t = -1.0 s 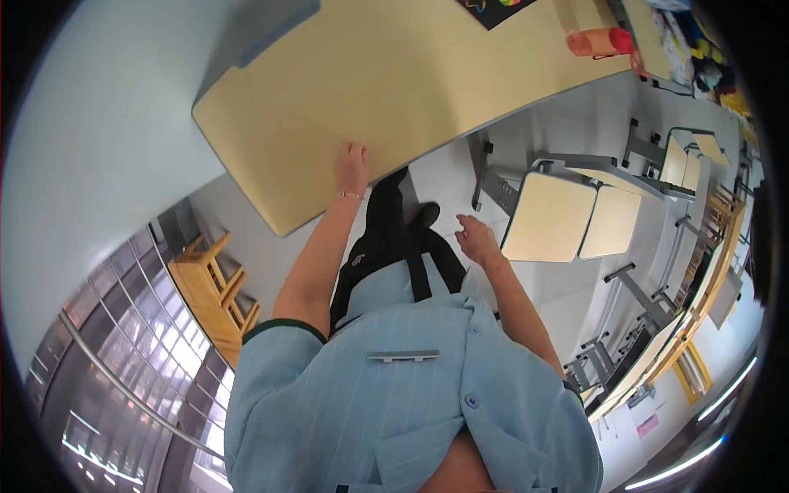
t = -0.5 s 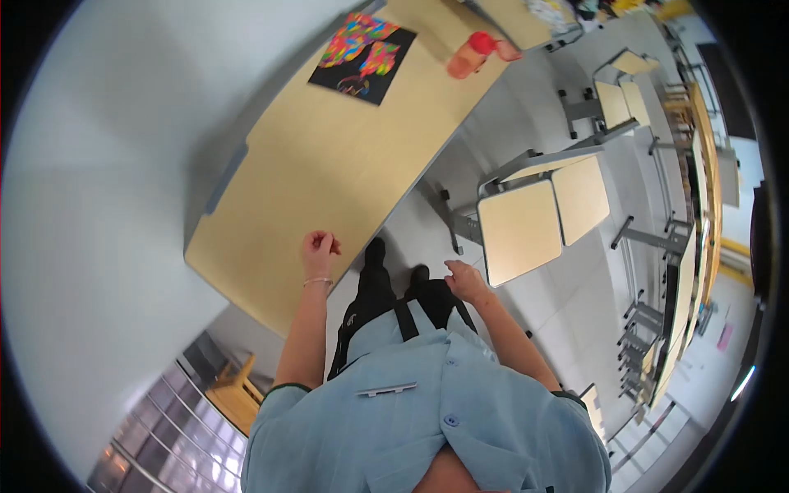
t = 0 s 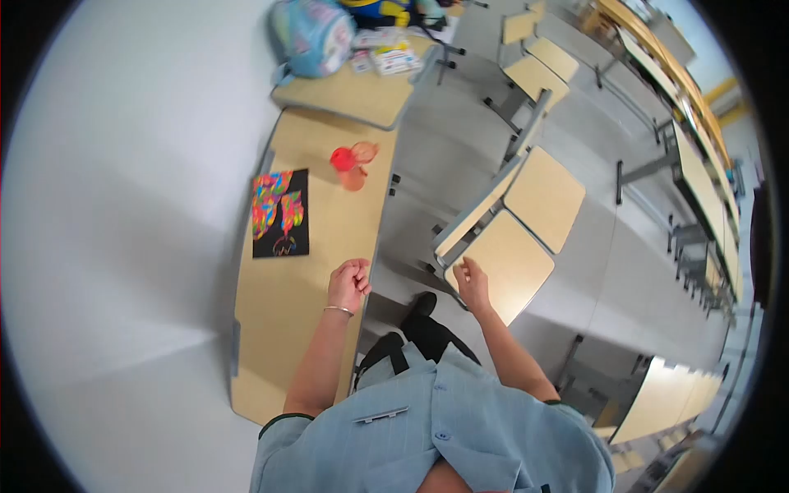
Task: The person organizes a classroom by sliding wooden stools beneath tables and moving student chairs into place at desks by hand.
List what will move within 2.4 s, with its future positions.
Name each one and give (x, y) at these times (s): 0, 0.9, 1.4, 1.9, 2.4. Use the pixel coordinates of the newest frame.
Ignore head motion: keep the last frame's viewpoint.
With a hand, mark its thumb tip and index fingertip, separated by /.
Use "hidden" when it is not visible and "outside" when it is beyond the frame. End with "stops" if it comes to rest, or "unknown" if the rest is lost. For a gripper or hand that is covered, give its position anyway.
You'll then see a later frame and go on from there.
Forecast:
light wood student chair with gray frame: (536, 192) (543, 185) (578, 206) (616, 219) (639, 231)
light wood student chair with gray frame: (498, 255) (518, 281) (576, 292) (624, 289) (645, 296)
left hand: (359, 269)/(366, 263) (540, 139)/(524, 143) (595, 209)/(585, 208) (651, 247)/(642, 248) (675, 263)/(669, 266)
right hand: (456, 268)/(462, 258) (499, 282)/(521, 263) (592, 323)/(595, 314) (657, 318)/(667, 324) (680, 291)/(676, 293)

